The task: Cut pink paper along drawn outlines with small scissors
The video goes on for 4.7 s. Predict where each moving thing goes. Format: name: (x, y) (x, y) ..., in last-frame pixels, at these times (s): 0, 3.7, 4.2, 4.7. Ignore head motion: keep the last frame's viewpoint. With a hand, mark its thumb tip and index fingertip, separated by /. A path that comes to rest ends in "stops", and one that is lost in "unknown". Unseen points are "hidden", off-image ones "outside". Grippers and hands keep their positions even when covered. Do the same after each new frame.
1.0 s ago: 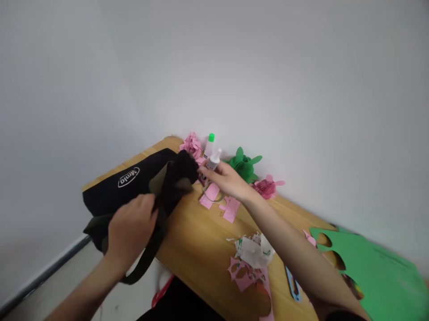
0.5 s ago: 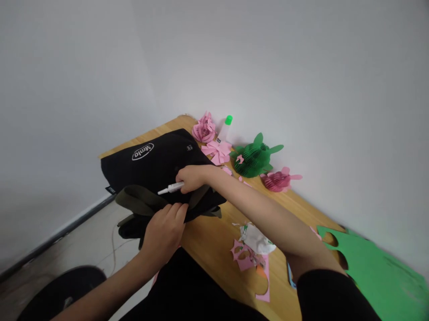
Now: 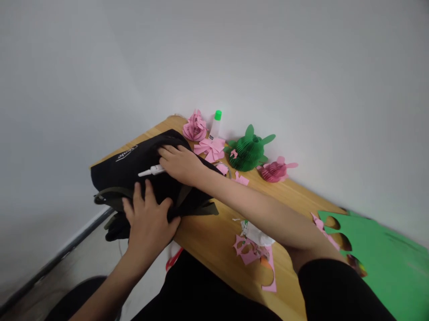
right hand: (163, 164)/(161, 162) (341, 270)/(326, 262) (335, 295)/(328, 285) outside

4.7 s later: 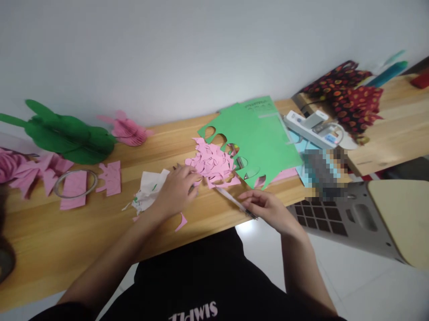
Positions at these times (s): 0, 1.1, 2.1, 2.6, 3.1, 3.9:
white pen: (235, 202) (134, 179) (82, 176) (59, 189) (35, 202) (8, 235)
left hand: (194, 184)/(200, 180) (84, 197)/(91, 190) (69, 199)/(81, 191) (23, 206)/(41, 199) (23, 202)/(29, 200) outside/(1, 238)
right hand: (242, 204)/(240, 199) (135, 187)/(134, 177) (99, 183)/(99, 183) unknown

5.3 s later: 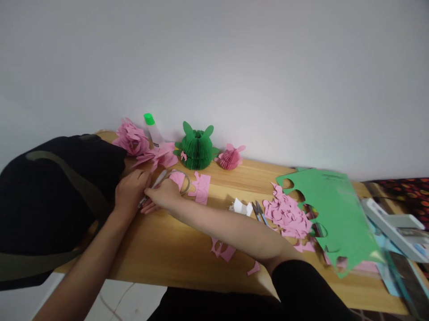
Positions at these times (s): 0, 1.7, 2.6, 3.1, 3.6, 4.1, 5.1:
green paper sheet with oval cutouts: (332, 214) (350, 214) (323, 209) outside (383, 218) (337, 212) (371, 210)
plastic-wrapped pack of colored paper: (308, 211) (308, 211) (308, 211) (308, 211) (318, 205) (322, 210) (323, 193)
white power strip: (395, 228) (395, 228) (395, 228) (395, 228) (395, 228) (395, 228) (406, 226)
left hand: (147, 177)/(149, 181) (217, 187)/(215, 183) (281, 223)/(288, 215) (306, 200)/(306, 197) (326, 204)/(316, 201) (327, 199)/(316, 197) (331, 196)/(328, 182)

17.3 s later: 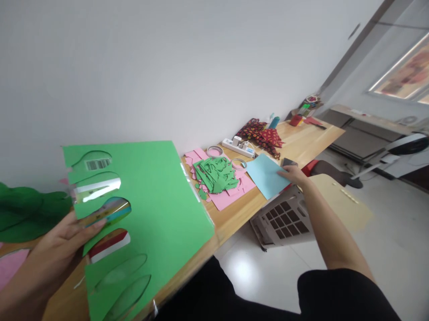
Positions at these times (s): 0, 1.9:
green paper sheet with oval cutouts: (141, 218) (301, 195)
plastic-wrapped pack of colored paper: (109, 211) (269, 191)
left hand: (113, 216)/(109, 198) (211, 198)/(213, 193)
right hand: (278, 173)/(277, 176) (323, 233)/(321, 223)

